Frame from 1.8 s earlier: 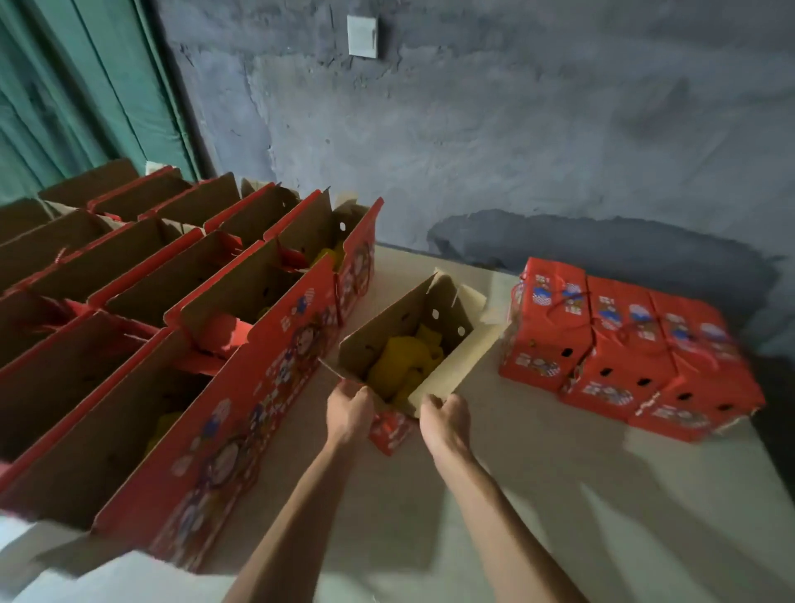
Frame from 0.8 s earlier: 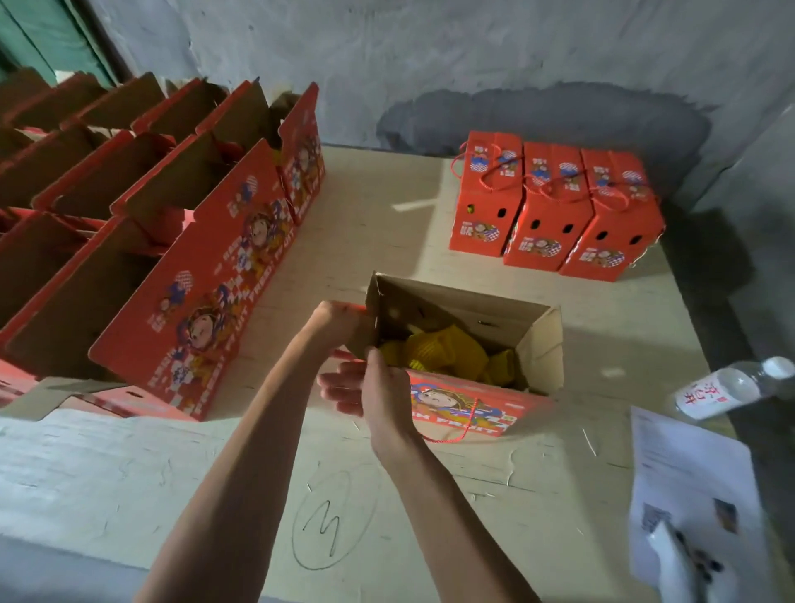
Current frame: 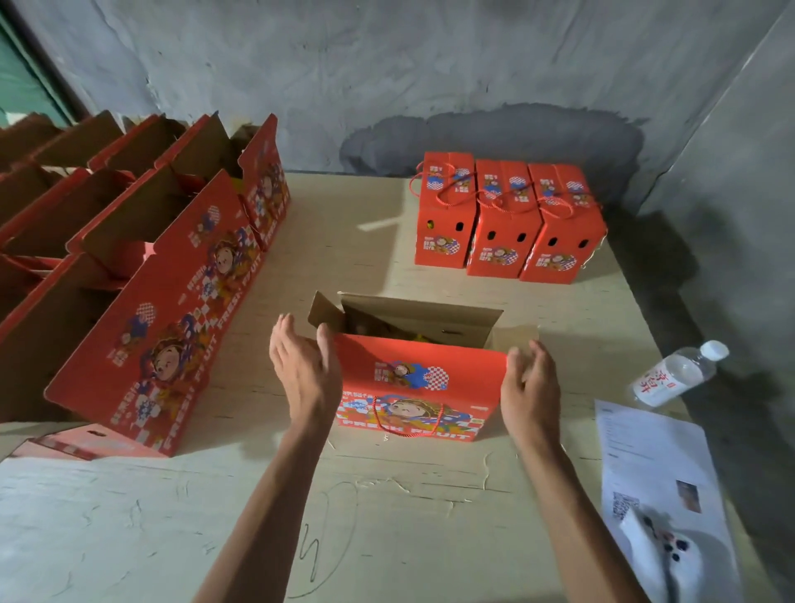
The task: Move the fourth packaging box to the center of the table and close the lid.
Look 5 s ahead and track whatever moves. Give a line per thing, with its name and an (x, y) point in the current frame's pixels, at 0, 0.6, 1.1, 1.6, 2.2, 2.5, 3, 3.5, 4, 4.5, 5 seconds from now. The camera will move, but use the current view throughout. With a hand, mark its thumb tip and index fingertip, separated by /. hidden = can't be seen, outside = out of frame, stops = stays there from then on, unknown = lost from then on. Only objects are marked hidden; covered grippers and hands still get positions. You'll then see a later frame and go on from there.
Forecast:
red cardboard fruit gift box: (414, 373) (412, 381) (414, 399) (412, 400) (411, 393) (414, 392) (411, 400) stops
left hand: (325, 330)/(298, 318) (335, 351)/(354, 347) (331, 368)/(348, 365) (326, 319)/(331, 314) (323, 327)/(334, 311) (359, 350)/(349, 326) (370, 355)/(340, 330) (387, 366)/(371, 341) (370, 370)/(376, 341) (367, 372)/(374, 355) (353, 358)/(365, 371)
right hand: (516, 351)/(532, 342) (487, 357)/(502, 340) (492, 412)/(491, 380) (502, 333)/(511, 312) (488, 321)/(493, 335) (488, 323)/(484, 334) (479, 345)/(486, 339) (465, 379)/(472, 352) (465, 385)/(471, 363) (470, 384)/(470, 371) (472, 374)/(474, 375)

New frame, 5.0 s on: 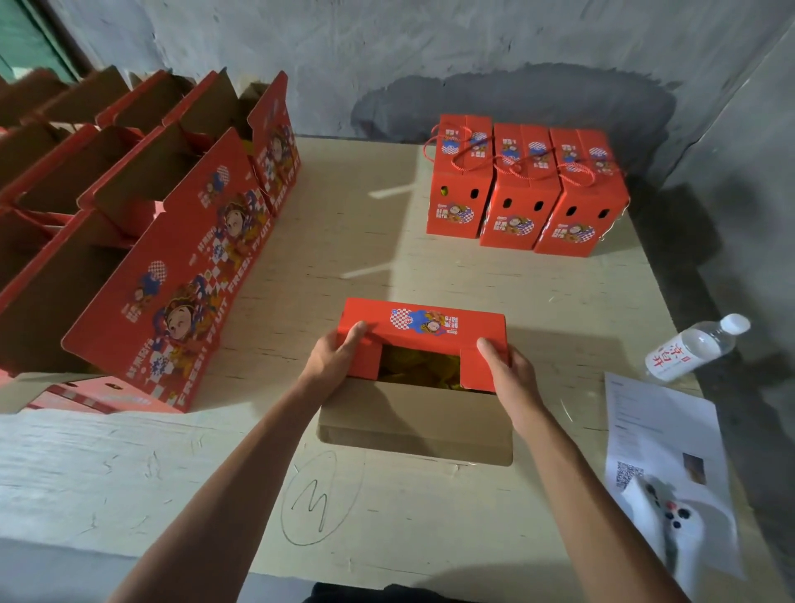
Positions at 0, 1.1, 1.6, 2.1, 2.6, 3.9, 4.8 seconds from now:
left hand: (363, 321)/(375, 334) (382, 367)/(349, 315) (359, 358)/(353, 332) (335, 389)/(349, 359) (367, 349)/(358, 310) (423, 327)/(408, 339) (380, 319)/(369, 337)
right hand: (482, 340)/(485, 341) (487, 356)/(502, 341) (486, 368)/(507, 344) (504, 420)/(495, 374) (496, 356)/(506, 321) (446, 329)/(454, 345) (451, 327)/(470, 343)

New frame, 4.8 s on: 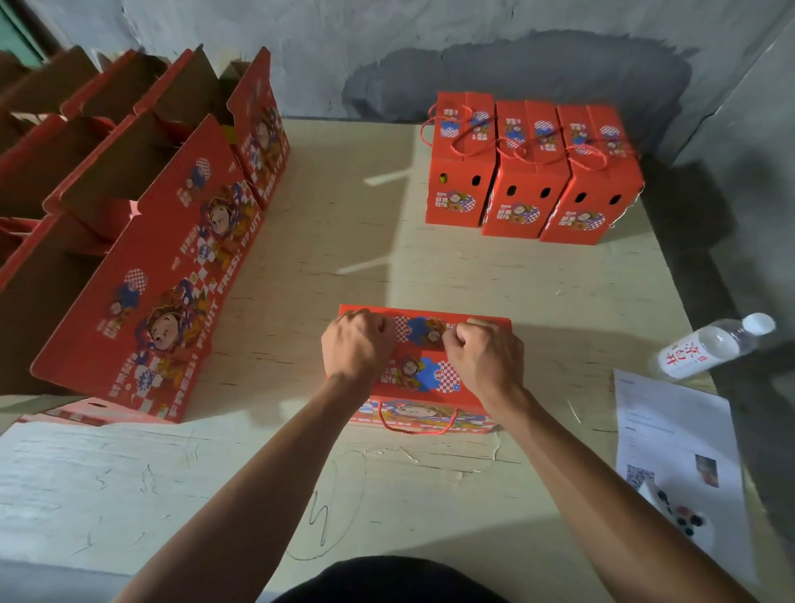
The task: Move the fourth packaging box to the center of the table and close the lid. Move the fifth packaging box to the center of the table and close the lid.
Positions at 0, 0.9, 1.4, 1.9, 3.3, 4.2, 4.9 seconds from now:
red cardboard fruit gift box: (424, 368) (419, 367) (432, 370) (417, 396) (372, 415) (375, 168) (399, 146)
left hand: (377, 326)/(365, 347) (387, 306)/(384, 321) (381, 345)/(364, 317) (346, 364)/(348, 365) (315, 287)/(321, 329) (371, 148)/(349, 106) (414, 159)/(404, 138)
right hand: (453, 334)/(474, 353) (447, 307)/(459, 328) (443, 318)/(485, 339) (460, 360)/(491, 385) (319, 302)/(330, 339) (359, 51)/(354, 62) (401, 66)/(402, 81)

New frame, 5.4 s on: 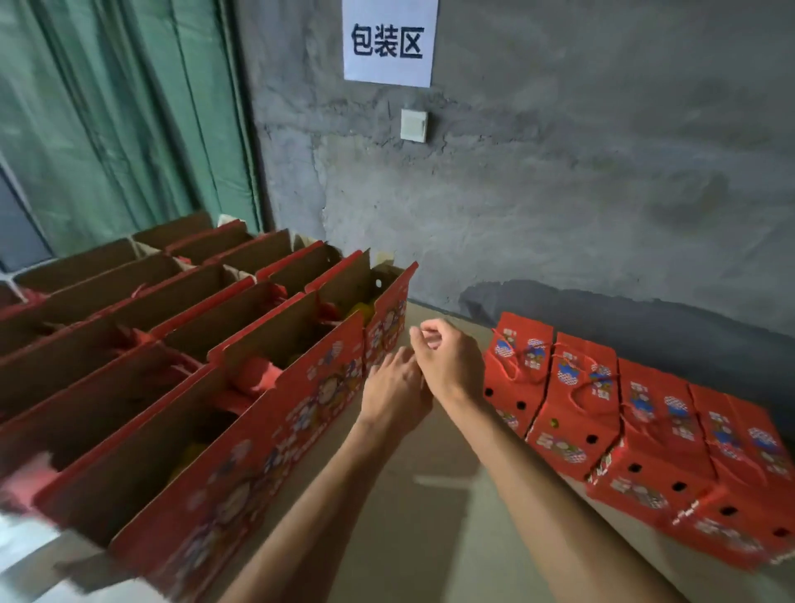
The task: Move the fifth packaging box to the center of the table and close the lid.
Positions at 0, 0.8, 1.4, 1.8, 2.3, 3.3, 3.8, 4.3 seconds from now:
red cardboard fruit gift box: (168, 479) (206, 470) (230, 480) (289, 515) (442, 568) outside stops
left hand: (429, 376)/(427, 339) (230, 486)/(196, 432) (242, 506)/(236, 509) (310, 594)/(302, 588) outside (351, 591)/(374, 569) outside outside
right hand: (415, 326)/(421, 328) (219, 456)/(203, 424) (267, 494)/(249, 496) (338, 565)/(321, 573) outside outside outside outside

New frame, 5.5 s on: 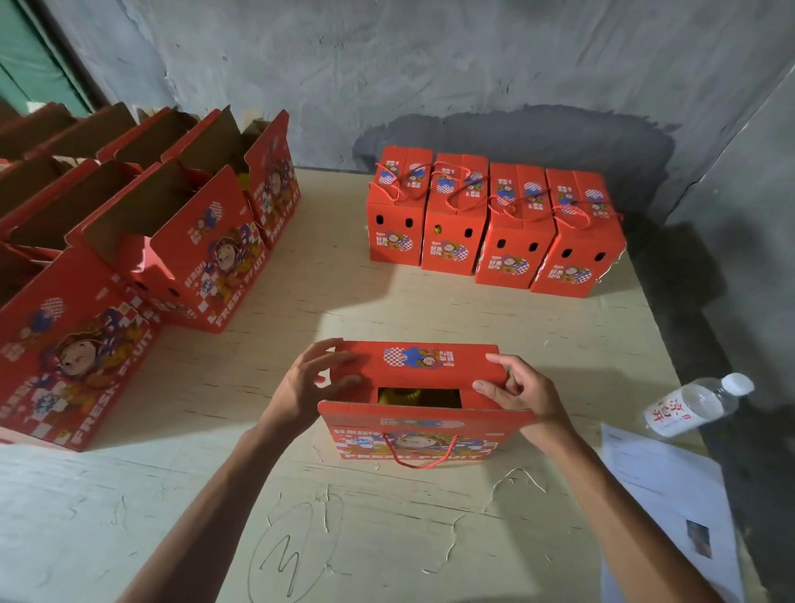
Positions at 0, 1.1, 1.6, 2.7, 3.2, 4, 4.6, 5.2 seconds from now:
left hand: (364, 377)/(361, 351) (353, 381)/(356, 370) (352, 379)/(360, 364) (388, 393)/(361, 371) (371, 388)/(326, 339) (362, 383)/(349, 345) (324, 446)/(349, 408) (355, 376)/(351, 363)
right hand: (479, 380)/(487, 355) (487, 386)/(488, 384) (488, 381)/(484, 377) (484, 383)/(491, 388) (487, 384)/(489, 391) (492, 389)/(490, 392) (496, 456)/(492, 411) (481, 389)/(483, 376)

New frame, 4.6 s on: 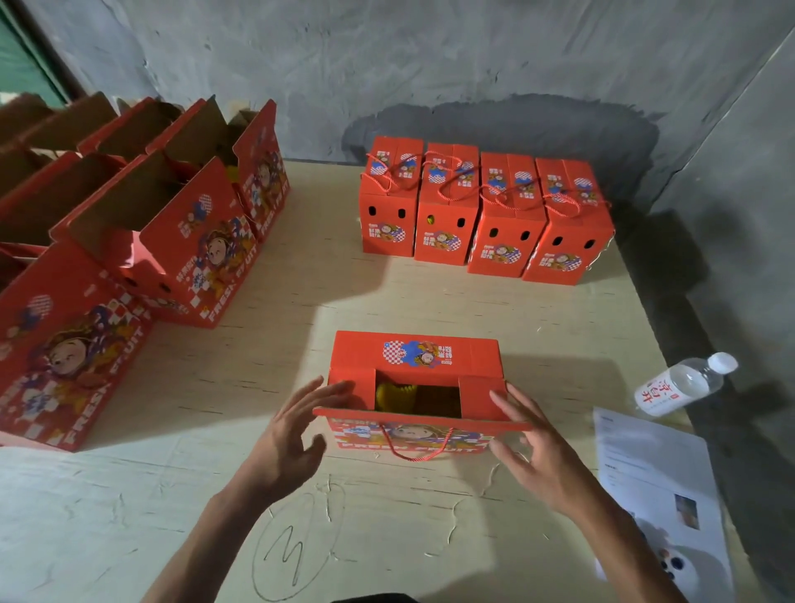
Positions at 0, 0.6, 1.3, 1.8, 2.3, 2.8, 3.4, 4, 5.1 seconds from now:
left hand: (326, 434)/(351, 396) (355, 365)/(351, 352) (424, 368)/(421, 368) (409, 371)/(400, 372) (374, 357)/(368, 369) (373, 347)/(368, 361) (403, 346)/(397, 364) (360, 352)/(354, 372) (362, 347)/(349, 358)
right hand: (495, 438)/(491, 394) (480, 373)/(481, 361) (445, 360)/(454, 379) (454, 359)/(466, 380) (467, 353)/(471, 370) (464, 351)/(470, 364) (433, 344)/(446, 360) (477, 342)/(487, 368) (481, 353)/(496, 360)

